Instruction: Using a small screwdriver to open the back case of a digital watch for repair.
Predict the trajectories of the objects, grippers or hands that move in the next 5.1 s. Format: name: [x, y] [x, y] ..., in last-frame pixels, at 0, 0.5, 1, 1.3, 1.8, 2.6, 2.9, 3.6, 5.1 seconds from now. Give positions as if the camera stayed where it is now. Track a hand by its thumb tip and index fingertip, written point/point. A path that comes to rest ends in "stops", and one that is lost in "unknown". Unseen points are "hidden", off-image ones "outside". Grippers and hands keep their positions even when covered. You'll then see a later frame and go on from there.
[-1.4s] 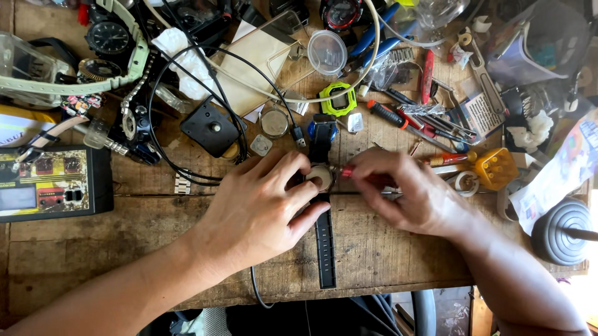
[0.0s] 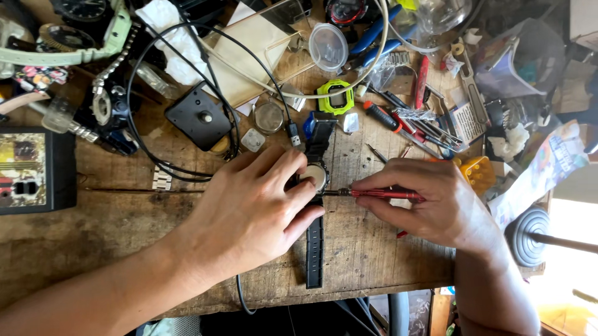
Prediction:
small red precision screwdriver: [376, 193] [374, 195] [362, 198] [350, 199] [344, 195] [348, 189] [353, 190] [347, 194] [435, 148]
right hand: [360, 203]/[355, 191] [357, 205]/[352, 193] [349, 207]/[348, 194] [348, 207]/[354, 202] [339, 202]/[343, 195] [338, 208]/[337, 193] [329, 205]/[356, 207] [327, 210]/[343, 204] [421, 149]/[422, 134]

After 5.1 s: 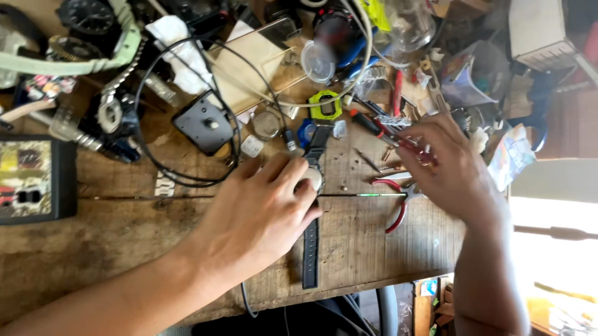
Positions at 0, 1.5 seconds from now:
small red precision screwdriver: [413, 149] [447, 135]
black-strap watch with silver case back: [313, 179] [330, 177]
left hand: [315, 212]/[309, 182] [335, 211]/[326, 185]
right hand: [402, 150]/[401, 138] [437, 128]/[433, 121]

